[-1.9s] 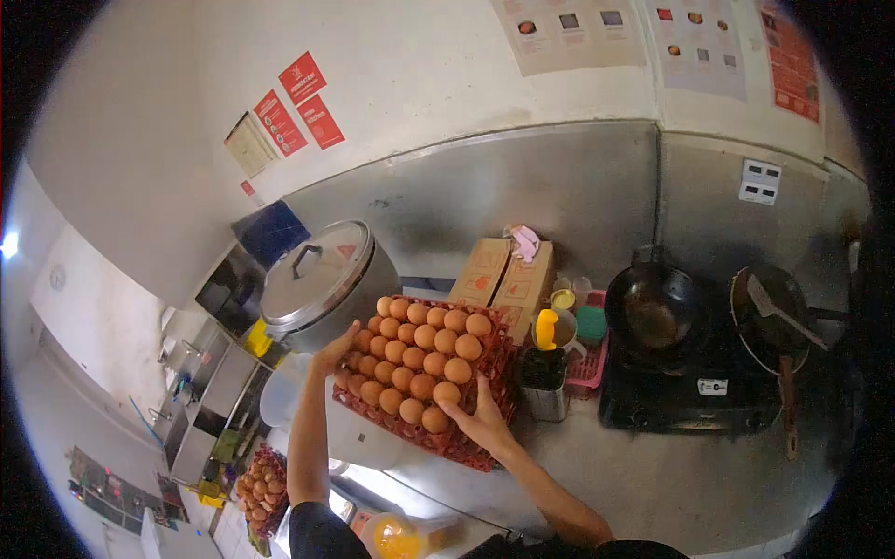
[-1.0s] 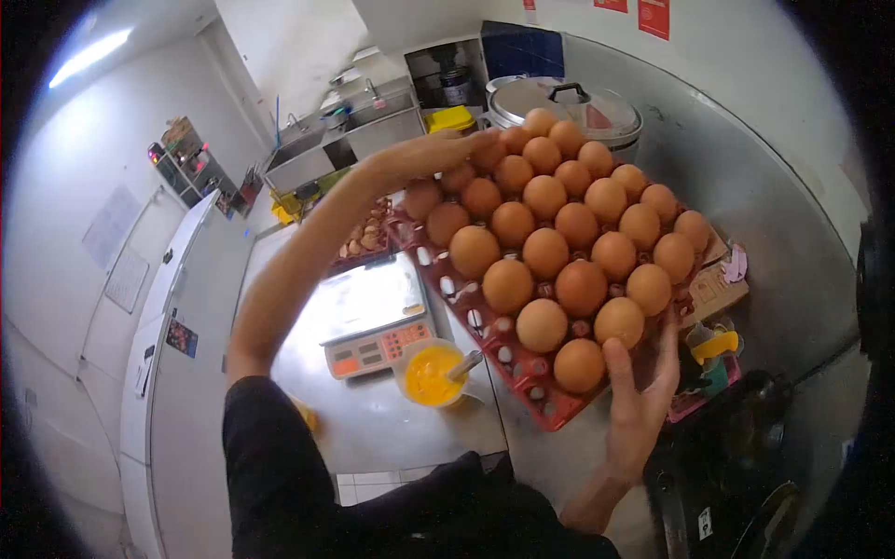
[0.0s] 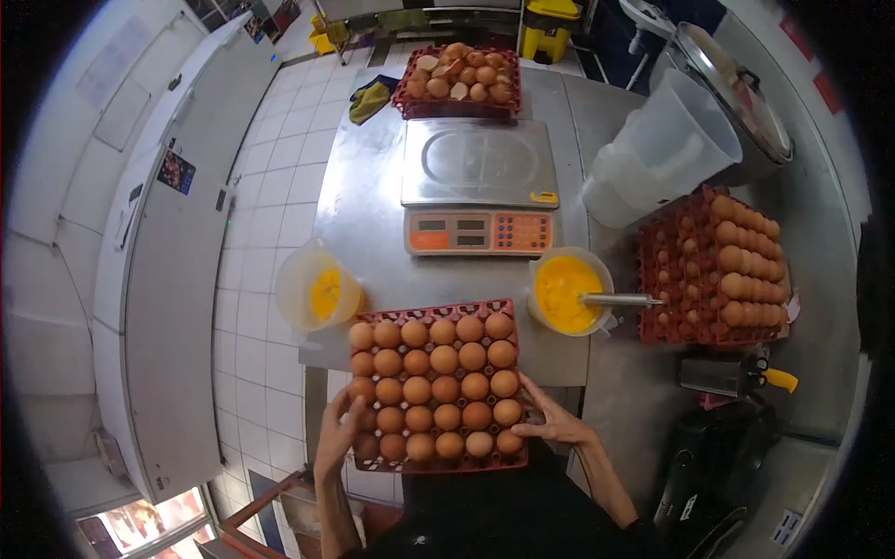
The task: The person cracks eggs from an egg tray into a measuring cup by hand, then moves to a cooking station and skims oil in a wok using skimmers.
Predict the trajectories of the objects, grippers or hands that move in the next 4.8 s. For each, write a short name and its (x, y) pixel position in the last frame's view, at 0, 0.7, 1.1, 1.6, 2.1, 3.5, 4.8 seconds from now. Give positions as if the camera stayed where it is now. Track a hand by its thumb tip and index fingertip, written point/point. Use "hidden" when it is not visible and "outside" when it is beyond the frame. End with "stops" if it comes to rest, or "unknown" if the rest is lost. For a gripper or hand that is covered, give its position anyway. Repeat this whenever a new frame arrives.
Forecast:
red plastic egg tray: (435, 387) (445, 327) stops
brown egg: (509, 442) (498, 378) (499, 381) (500, 372) (324, 275) (305, 273) (307, 266)
brown egg: (480, 444) (475, 377) (473, 374) (472, 371) (289, 285) (275, 280) (268, 277)
brown egg: (449, 446) (450, 375) hidden hidden hidden (414, 391) (414, 391)
brown egg: (421, 447) (427, 374) stops
brown egg: (393, 447) (407, 372) stops
brown egg: (366, 446) (378, 396) (385, 371) stops
brown egg: (365, 418) (387, 348) stops
brown egg: (390, 419) (408, 350) stops
brown egg: (418, 418) (431, 351) stops
left hand: (361, 397)/(360, 387) (384, 337)/(371, 317) (468, 394)/(486, 376) (465, 386)/(470, 364) (296, 302)/(270, 284) (264, 286)/(272, 267) (252, 276)/(268, 265)
right hand: (512, 433)/(514, 372) (501, 371)/(518, 334) (489, 394)/(491, 372) (496, 374)/(507, 360) (322, 268)/(312, 261) (282, 287)/(272, 268) (280, 282)/(275, 265)

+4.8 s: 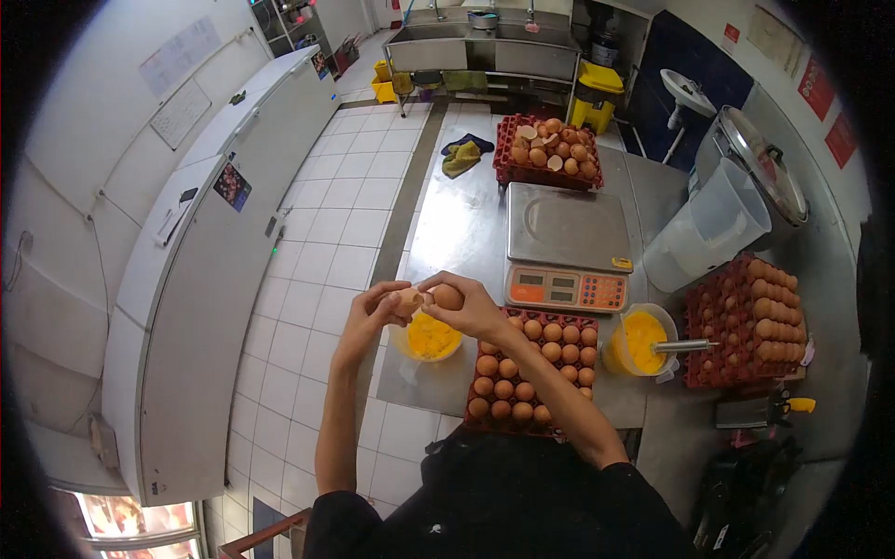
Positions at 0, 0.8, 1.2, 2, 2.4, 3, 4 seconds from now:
brown egg: (446, 296) (600, 427) (610, 428) (457, 323) (450, 309) (449, 309) (584, 420)
brown egg: (407, 300) (584, 412) (563, 414) stops
brown egg: (543, 414) hidden hidden (411, 320) (422, 311) (410, 307) (545, 413)
left hand: (400, 295)/(408, 289) (579, 422)/(584, 399) (535, 421)/(556, 408) (427, 328)/(402, 314) (423, 322)/(417, 302) (411, 320)/(417, 296) (519, 418)/(537, 403)
right hand: (428, 306)/(422, 290) (590, 416)/(590, 415) (601, 415)/(600, 419) (463, 308)/(448, 302) (429, 322)/(424, 293) (442, 317)/(428, 289) (567, 412)/(573, 411)

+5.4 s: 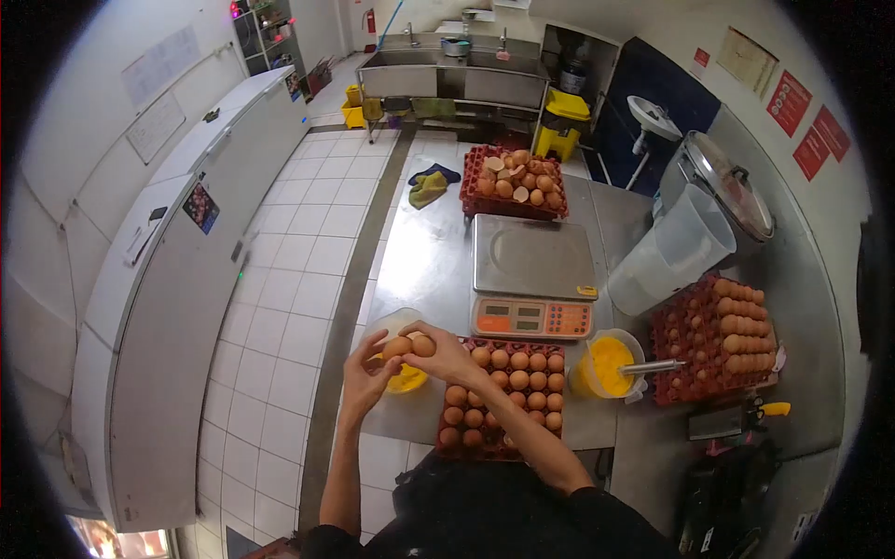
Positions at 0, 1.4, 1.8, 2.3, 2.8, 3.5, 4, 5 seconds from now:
brown egg: (422, 345) (417, 336) (561, 433) (574, 452) (569, 425) (420, 345) (411, 348) (416, 337)
brown egg: (397, 348) (393, 329) (533, 424) (552, 440) stops
brown egg: (471, 437) (471, 437) hidden hidden hidden (376, 342) (383, 348) (382, 333)
left hand: (397, 359)/(389, 336) (392, 350)/(386, 321) (536, 431)/(532, 408) (506, 446)/(520, 427) (479, 446)/(488, 437) (387, 352)/(368, 332) (392, 354)/(378, 336) (382, 334)/(384, 322)
right hand: (404, 358)/(404, 337) (409, 349)/(405, 324) (543, 433)/(556, 414) (561, 445)/(575, 432) (556, 416)/(560, 417) (426, 331)/(409, 326) (416, 328)/(403, 325) (403, 346)/(397, 321)

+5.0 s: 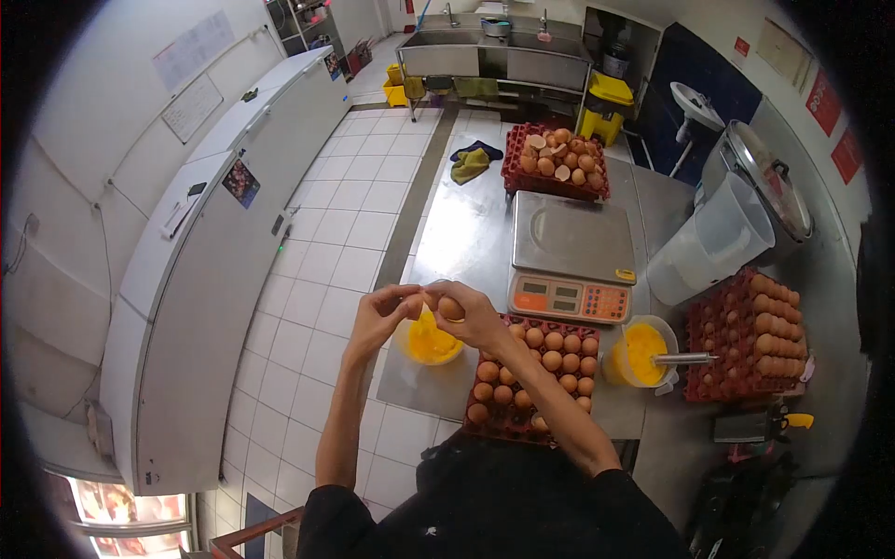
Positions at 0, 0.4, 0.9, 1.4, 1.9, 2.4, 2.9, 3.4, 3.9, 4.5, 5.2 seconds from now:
brown egg: (450, 307) (452, 310) (454, 314) (460, 311) (450, 309) (530, 393) (566, 427) (535, 373) (453, 315) (462, 308) (468, 321)
brown egg: (417, 303) (425, 301) (431, 301) (435, 298) (422, 295) (486, 391) (498, 417) stops
brown egg: (478, 412) (478, 412) (478, 412) (478, 412) (478, 412) (479, 405) (479, 396) (480, 386) (416, 317) (430, 313) (440, 316)
left hand: (417, 302)/(419, 291) (424, 297)/(426, 286) (434, 302)/(434, 295) (431, 311)/(440, 289) (425, 312)/(428, 292) (498, 400)/(500, 374) (495, 423)/(502, 396) (482, 402)/(482, 373) (432, 324)/(410, 308) (429, 317)/(429, 298) (438, 328)/(437, 298)
right hand: (437, 316)/(432, 290) (436, 320)/(432, 293) (435, 317)/(443, 297) (443, 315)/(450, 293) (443, 317)/(441, 291) (514, 395)/(525, 374) (552, 422)/(562, 410) (539, 357)/(532, 354) (460, 297)/(447, 293) (444, 325)/(438, 302) (457, 331)/(451, 308)

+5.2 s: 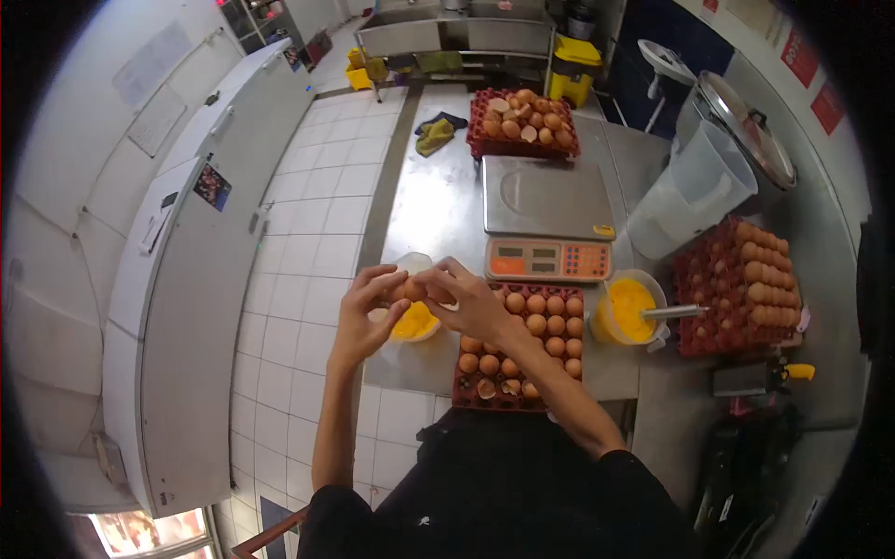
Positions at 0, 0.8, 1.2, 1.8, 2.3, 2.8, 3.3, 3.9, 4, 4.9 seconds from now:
brown egg: (438, 291) (511, 392) (508, 350) (421, 297) (422, 287) (460, 326) (545, 357) (511, 334) (483, 314) (429, 285)
brown egg: (408, 289) (491, 387) stops
brown egg: (468, 363) (468, 361) (452, 343) (387, 297) (398, 287) (427, 328) (446, 357) (465, 385) stops
brown egg: (489, 365) (489, 365) (489, 365) (489, 365) (489, 365) (489, 365) (489, 365) (465, 321) (416, 305) (400, 287)
left hand: (407, 301)/(403, 271) (467, 373)/(469, 355) (463, 355)/(452, 332) (402, 301)/(383, 293) (393, 298)/(388, 281) (435, 337)/(428, 315) (491, 371)/(480, 349) (471, 335)/(453, 308) (429, 313)/(401, 293) (402, 299)/(394, 277)
right hand: (427, 303)/(418, 280) (501, 397)/(504, 379) (495, 353)/(494, 340) (426, 279)/(410, 276) (404, 299)/(400, 274) (447, 340)/(444, 315) (536, 351)/(534, 350) (520, 318)/(503, 317) (491, 296)/(476, 292) (407, 299)/(407, 270)

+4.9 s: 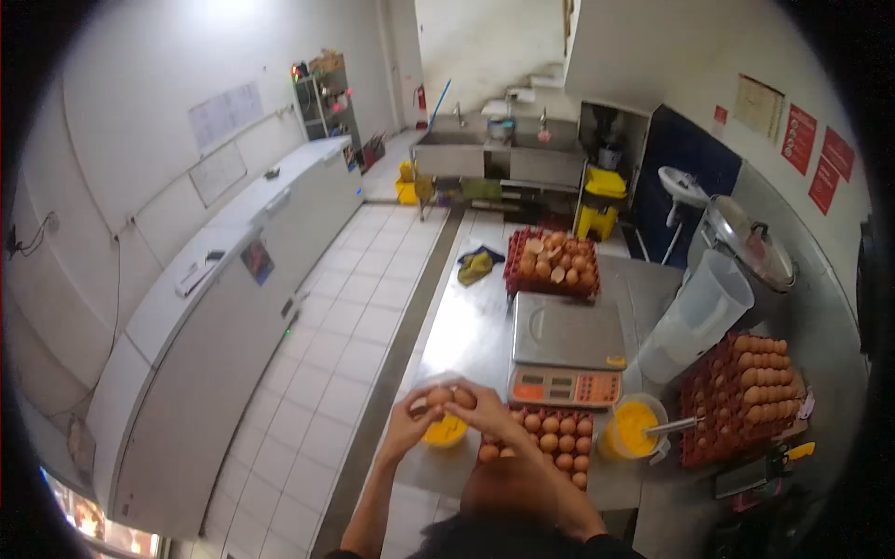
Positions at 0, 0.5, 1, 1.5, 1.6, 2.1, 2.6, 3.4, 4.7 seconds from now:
brown egg: (464, 398) (457, 395) (454, 389) (474, 414) (492, 441) (548, 459) (569, 467) (458, 408) (454, 385)
brown egg: (439, 397) (434, 393) (421, 384) (445, 410) (464, 442) (486, 468) stops
brown egg: (522, 475) (522, 475) (522, 475) (522, 475) (522, 475) (522, 475) (494, 453) (436, 402) (427, 387)
left hand: (441, 406)/(436, 388) (431, 407)/(428, 388) (415, 392)/(425, 376) (443, 421)/(447, 398) (466, 453)/(471, 427) (495, 473)/(492, 454) (527, 483)/(527, 463) (441, 412)/(426, 398) (424, 394)/(428, 374)
right hand: (445, 407)/(447, 384) (439, 404)/(437, 385) (442, 394)/(436, 377) (460, 419)/(459, 402) (477, 448)/(480, 428) (535, 462)/(540, 453) (558, 461)/(558, 463) (457, 398)/(448, 393) (446, 394)/(436, 374)

